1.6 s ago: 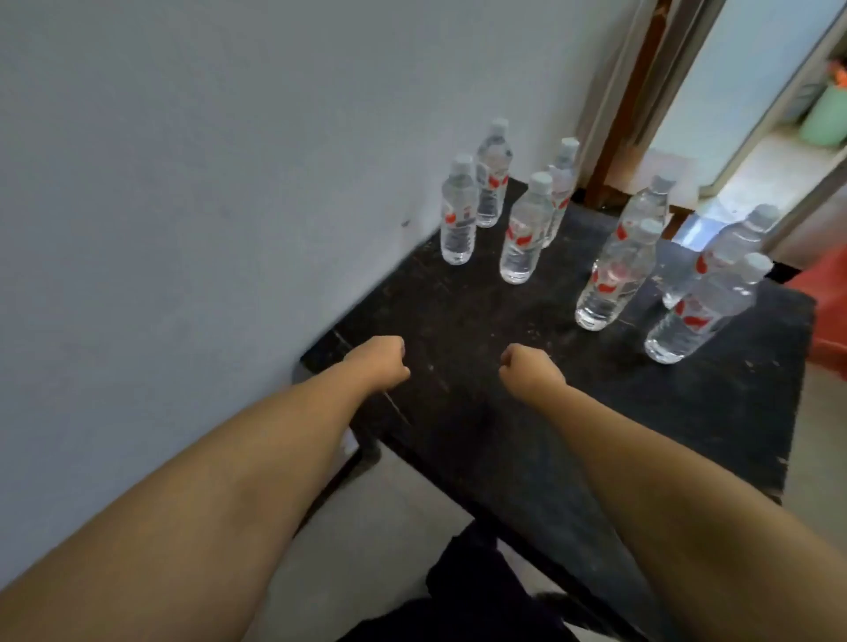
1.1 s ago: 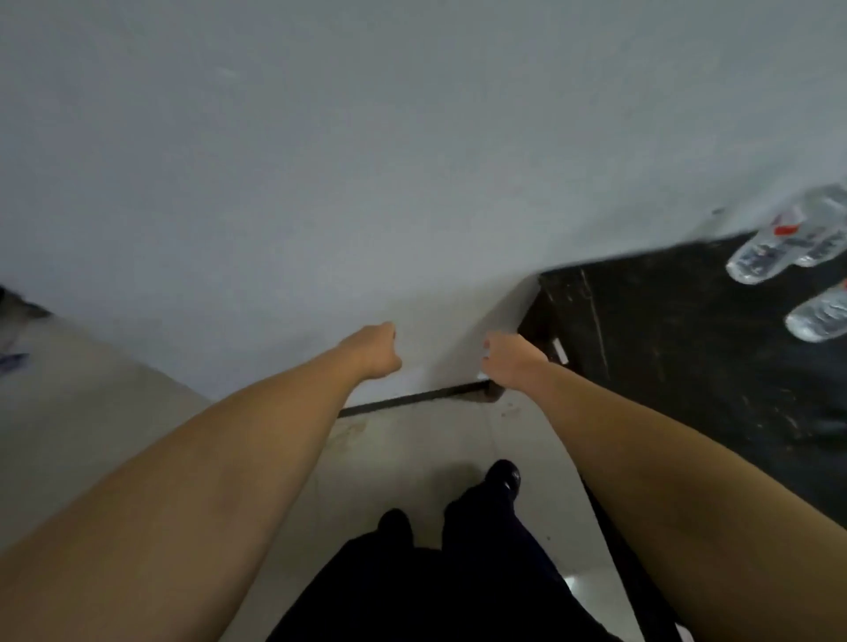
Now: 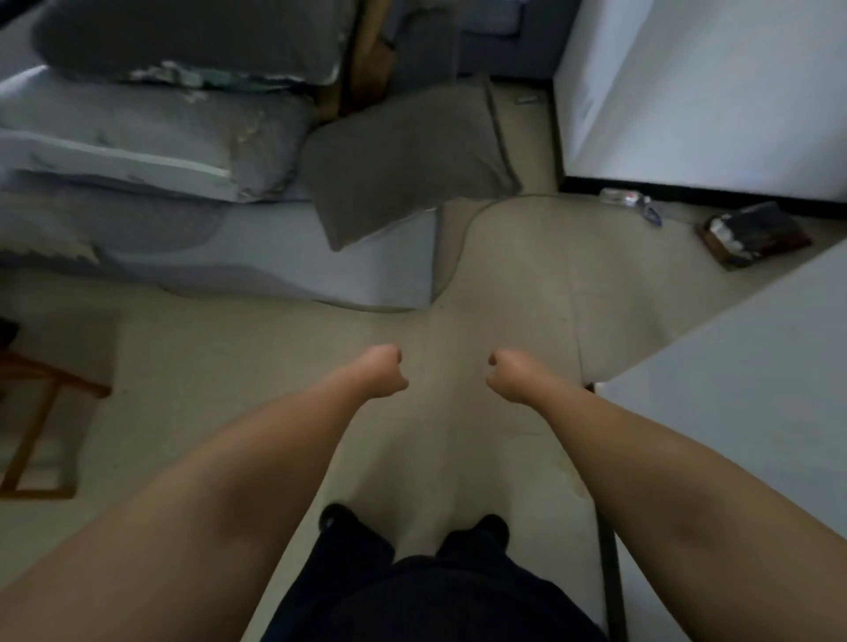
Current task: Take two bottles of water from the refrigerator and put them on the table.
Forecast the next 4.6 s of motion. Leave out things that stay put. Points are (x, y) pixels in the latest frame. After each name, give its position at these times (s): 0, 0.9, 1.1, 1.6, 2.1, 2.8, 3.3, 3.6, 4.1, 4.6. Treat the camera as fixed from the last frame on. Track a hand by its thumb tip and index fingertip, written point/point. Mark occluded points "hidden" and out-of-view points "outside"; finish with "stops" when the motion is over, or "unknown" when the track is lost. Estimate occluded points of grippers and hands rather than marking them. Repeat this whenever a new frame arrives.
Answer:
left hand: (404, 375)/(395, 355) outside outside outside outside unknown
right hand: (491, 373)/(495, 365) (52, 340)/(70, 336) outside outside outside unknown

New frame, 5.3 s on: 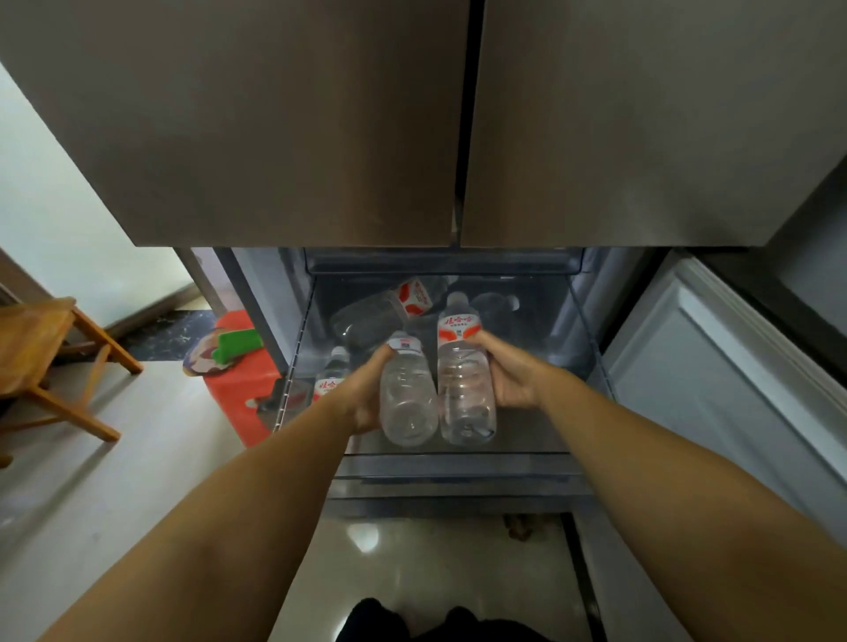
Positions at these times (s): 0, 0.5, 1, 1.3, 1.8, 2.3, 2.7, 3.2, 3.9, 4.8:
clear water bottle with red and white label: (408, 388) (451, 350) (577, 473) (624, 611) outside hidden hidden hidden hidden hidden
clear water bottle with red and white label: (464, 372) (516, 360) (661, 532) outside outside hidden hidden hidden hidden hidden
left hand: (407, 349)/(424, 373) (471, 325)/(479, 341) (628, 496)/(616, 460) outside/(657, 594) outside unknown
right hand: (462, 338)/(444, 358) (499, 327)/(485, 332) (639, 497)/(647, 476) outside outside unknown

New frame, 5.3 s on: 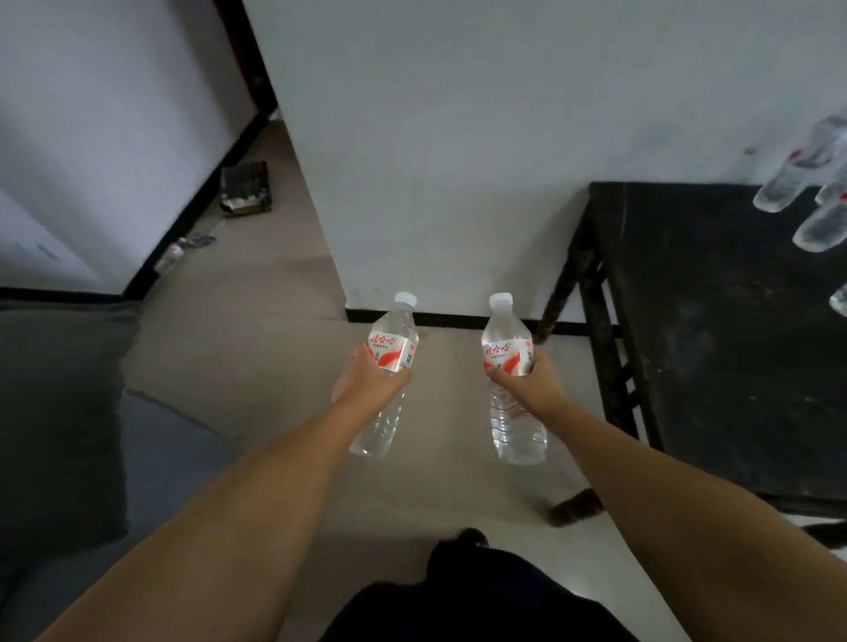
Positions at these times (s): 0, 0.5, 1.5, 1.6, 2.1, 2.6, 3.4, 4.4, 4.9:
clear water bottle with red and white label: (385, 376) (486, 267) (704, 154) (725, 152) (732, 160) (733, 162) (733, 162) hidden hidden
clear water bottle with red and white label: (512, 380) (580, 287) (753, 184) (768, 178) (773, 189) (771, 188) (771, 188) hidden hidden
left hand: (415, 371)/(380, 353) (507, 264)/(483, 249) (715, 161)/(712, 144) (732, 160)/(731, 143) (734, 175)/(734, 155) (701, 178)/(699, 166) (503, 184)/(501, 188) (367, 307)/(353, 318) (300, 563)/(284, 582)
right hand: (485, 369)/(514, 353) (563, 271)/(591, 275) (735, 179)/(773, 192) (748, 175)/(789, 186) (745, 190)/(792, 200) (717, 223)/(756, 248) (550, 203)/(549, 214) (393, 267)/(399, 274) (321, 443)/(328, 444)

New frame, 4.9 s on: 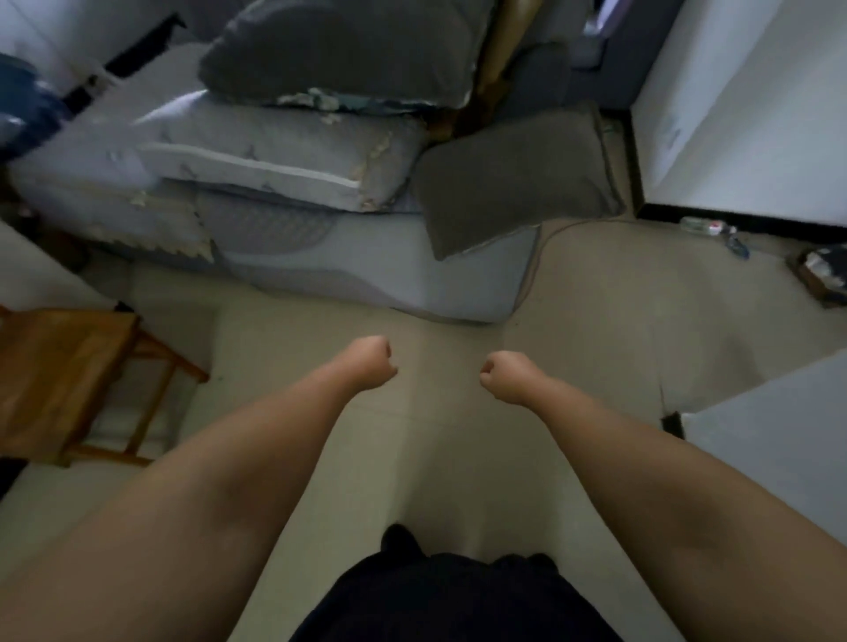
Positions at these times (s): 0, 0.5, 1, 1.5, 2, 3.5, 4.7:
left hand: (394, 362)/(385, 353) (157, 444)/(156, 448) outside outside outside unknown
right hand: (487, 375)/(488, 383) (266, 365)/(279, 373) (12, 379)/(35, 385) outside outside unknown

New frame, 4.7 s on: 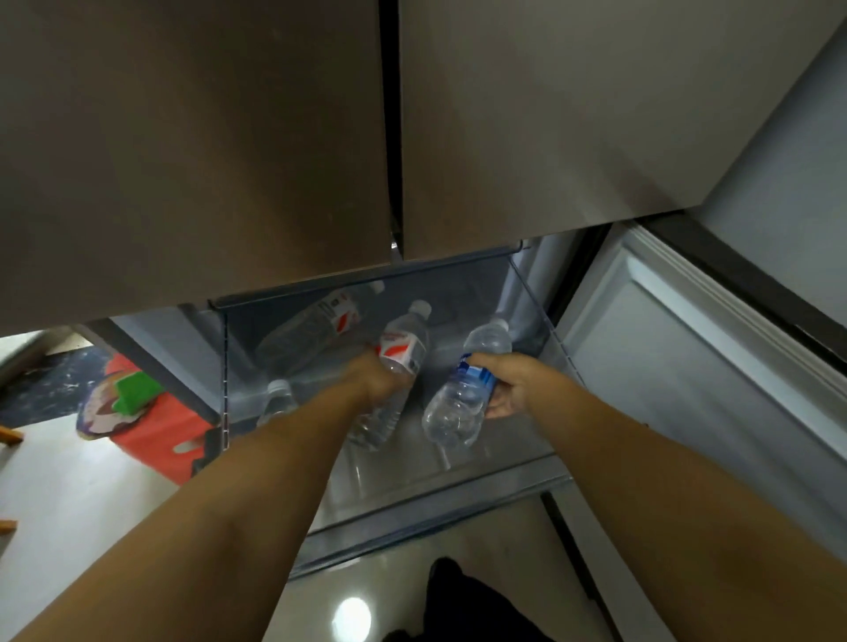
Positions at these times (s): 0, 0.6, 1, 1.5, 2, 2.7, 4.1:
clear water bottle with red and white label: (392, 373) (443, 384) (549, 457) outside outside outside hidden
clear water bottle with blue label: (467, 385) (536, 402) (673, 511) outside outside hidden hidden
left hand: (414, 375)/(393, 359) (467, 384)/(465, 379) (589, 475)/(575, 439) outside outside outside unknown
right hand: (461, 364)/(471, 376) (549, 349)/(521, 362) (658, 459)/(660, 459) outside outside unknown

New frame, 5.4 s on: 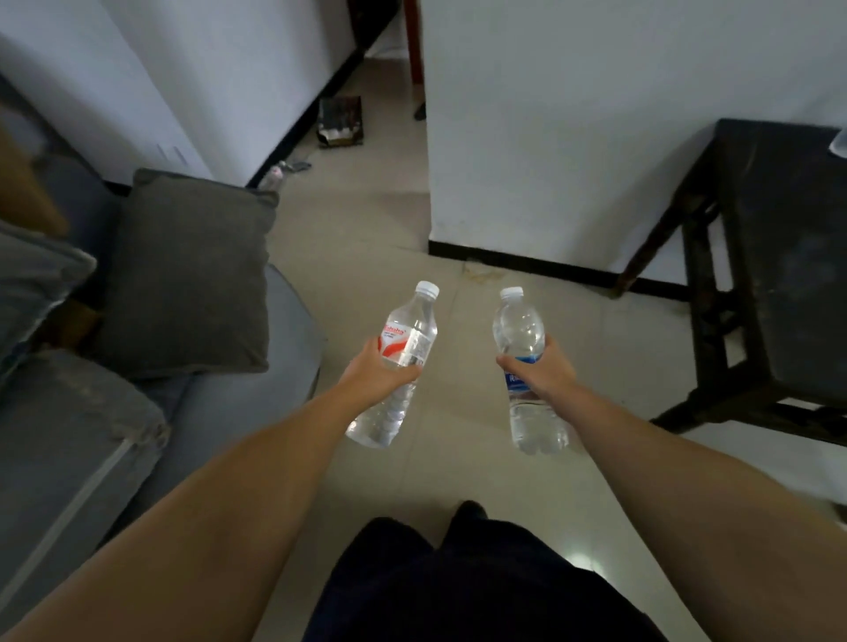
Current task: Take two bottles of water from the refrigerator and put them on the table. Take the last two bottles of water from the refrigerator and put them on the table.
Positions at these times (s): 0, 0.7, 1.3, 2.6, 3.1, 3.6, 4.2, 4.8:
clear water bottle with red and white label: (396, 365) (494, 201) (666, 184) outside outside outside outside hidden
clear water bottle with blue label: (527, 372) (591, 291) (731, 289) outside outside outside outside hidden
left hand: (426, 366)/(396, 345) (511, 205)/(504, 187) (682, 188)/(684, 176) outside outside outside (638, 110)/(628, 117) (521, 121)/(513, 130)
right hand: (497, 357)/(524, 338) (572, 239)/(605, 240) (733, 212)/(775, 227) outside outside outside (690, 130)/(687, 145) (571, 124)/(578, 134)

